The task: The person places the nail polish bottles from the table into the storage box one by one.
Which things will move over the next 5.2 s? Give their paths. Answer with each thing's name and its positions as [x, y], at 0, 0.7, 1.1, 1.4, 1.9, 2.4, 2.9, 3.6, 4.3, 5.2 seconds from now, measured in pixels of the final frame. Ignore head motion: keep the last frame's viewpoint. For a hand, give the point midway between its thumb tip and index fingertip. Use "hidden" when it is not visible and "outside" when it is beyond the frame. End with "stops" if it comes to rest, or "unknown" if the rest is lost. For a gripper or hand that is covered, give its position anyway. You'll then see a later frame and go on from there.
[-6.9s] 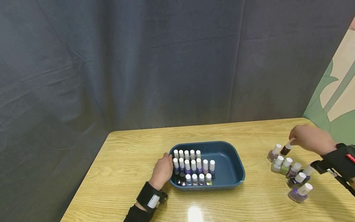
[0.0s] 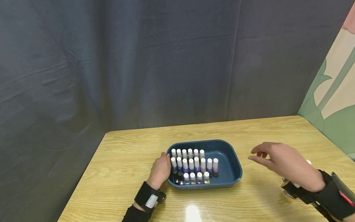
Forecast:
black nail polish bottle: hidden [290, 178] [291, 177] [291, 176] [279, 163] [231, 165] [218, 172] [214, 176] stops
right hand: [255, 158] [294, 166] [300, 175] [301, 176] [288, 163] [239, 164] [222, 170] [219, 174] [218, 175] [249, 156]

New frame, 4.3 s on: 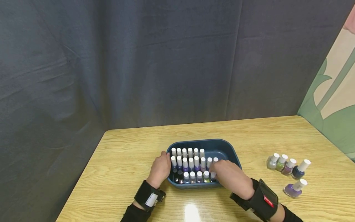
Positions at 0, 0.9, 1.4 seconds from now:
right hand: [218, 174] [249, 156] [276, 157]

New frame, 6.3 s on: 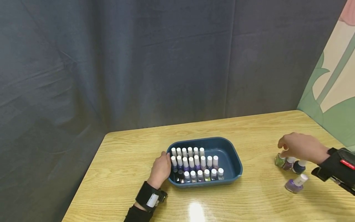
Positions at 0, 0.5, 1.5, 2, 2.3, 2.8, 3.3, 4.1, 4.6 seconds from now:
green nail polish bottle: [280, 160] [280, 159] [244, 159] [231, 167] [229, 171] stops
right hand: [284, 155] [287, 156] [251, 159] [236, 166] [234, 169] [234, 172] [234, 170] [287, 154] [295, 158]

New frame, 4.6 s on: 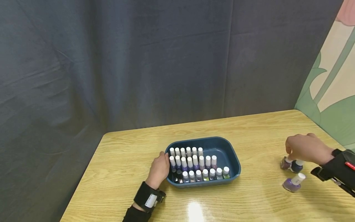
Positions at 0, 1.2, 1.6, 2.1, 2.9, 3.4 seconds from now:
mauve nail polish bottle: [287, 162] [237, 156] [233, 164] [232, 170] stops
right hand: [292, 158] [244, 154] [238, 162] [237, 169] [234, 164] unknown

